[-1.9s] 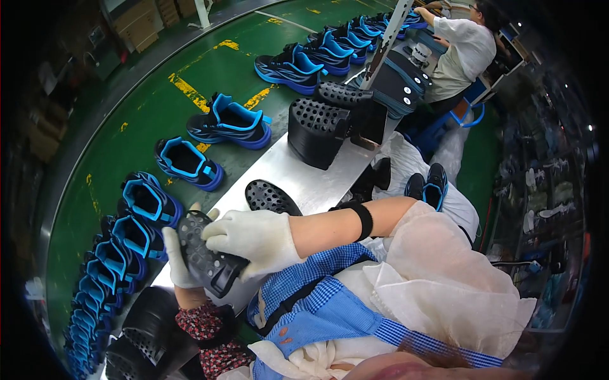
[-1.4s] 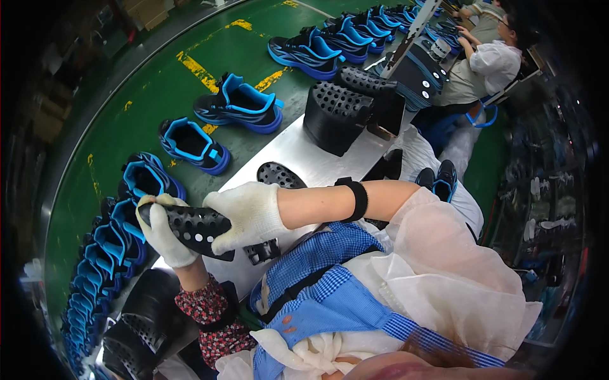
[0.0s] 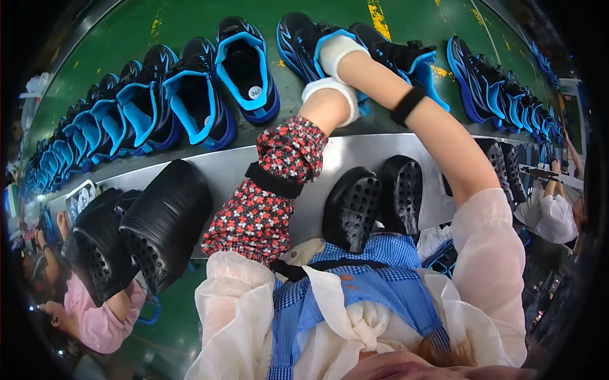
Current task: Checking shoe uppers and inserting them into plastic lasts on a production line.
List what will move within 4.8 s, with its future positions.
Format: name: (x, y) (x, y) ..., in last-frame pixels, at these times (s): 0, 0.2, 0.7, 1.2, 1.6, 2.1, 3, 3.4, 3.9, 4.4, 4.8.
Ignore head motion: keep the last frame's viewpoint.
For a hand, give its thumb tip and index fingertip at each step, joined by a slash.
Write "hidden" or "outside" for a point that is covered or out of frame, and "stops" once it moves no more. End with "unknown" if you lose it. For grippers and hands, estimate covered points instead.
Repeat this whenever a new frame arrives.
black and blue sneaker: (312, 52) (316, 54) (303, 59) (299, 63) stops
left hand: (358, 110)/(344, 102) (355, 105)/(339, 97) (316, 100)/(308, 62) (320, 158)/(319, 137) (312, 150)/(311, 128) (318, 151)/(318, 130) (326, 140)/(327, 121) (326, 137)/(325, 117) (332, 144)/(331, 125) (376, 96)/(377, 65) (445, 110)/(450, 81)
right hand: (319, 54)/(316, 48) (321, 59)/(320, 53) (403, 215)/(412, 178) (390, 200)/(408, 184) (386, 195)/(406, 179) (387, 190)/(408, 175) (454, 220)/(456, 216) (436, 224)/(430, 223) (437, 256)/(447, 256) (440, 253)/(443, 254) (437, 254)/(441, 255)

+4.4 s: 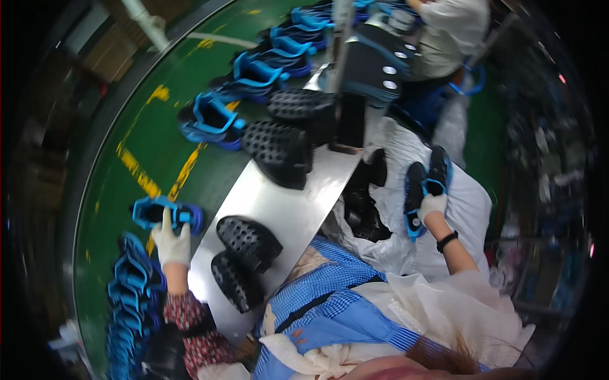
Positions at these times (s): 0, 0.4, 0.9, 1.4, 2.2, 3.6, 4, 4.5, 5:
black and blue sneaker: (138, 255) (138, 255) (138, 255) (138, 255) (138, 255) (138, 255) (138, 255) (138, 255) (133, 275)
black and blue sneaker: (167, 216) (167, 216) (167, 216) (160, 226) (156, 226) (158, 227) (153, 233) (146, 249) (142, 249)
pair of black and blue sneakers: (426, 188) (427, 188) (430, 197) (433, 185) (163, 183) (197, 155) (187, 154) stops
left hand: (185, 227)/(167, 211) (187, 200)/(170, 180) (193, 207)/(183, 189) (181, 213)/(178, 205) (192, 215)/(187, 213) (178, 221)/(178, 215) (179, 221)/(178, 214) (163, 249)/(157, 257) (158, 250)/(154, 261)
right hand: (423, 205)/(428, 199) (423, 207)/(429, 202) (433, 210)/(436, 210) (452, 193)/(448, 191) (168, 179)/(176, 177) (212, 150)/(215, 146) (199, 145)/(195, 140) (274, 209)/(267, 204) (281, 219)/(273, 207)

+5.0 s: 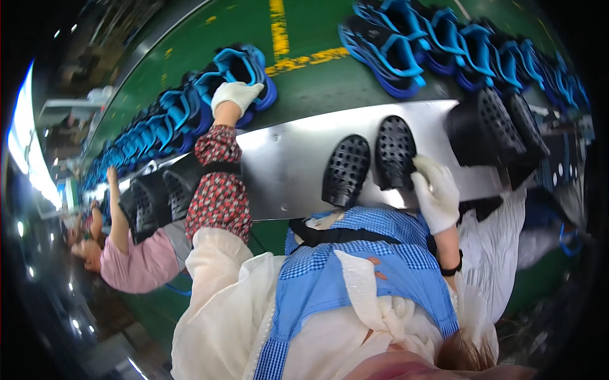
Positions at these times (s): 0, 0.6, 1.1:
black and blue sneaker: (217, 90) (281, 68) (272, 67)
black and blue sneaker: (247, 74) (318, 59) (312, 63)
left hand: (263, 87)/(248, 92) (325, 91)/(319, 82) (315, 85)/(296, 79)
right hand: (415, 179)/(418, 162) (375, 187)/(393, 157) (365, 183)/(383, 152)

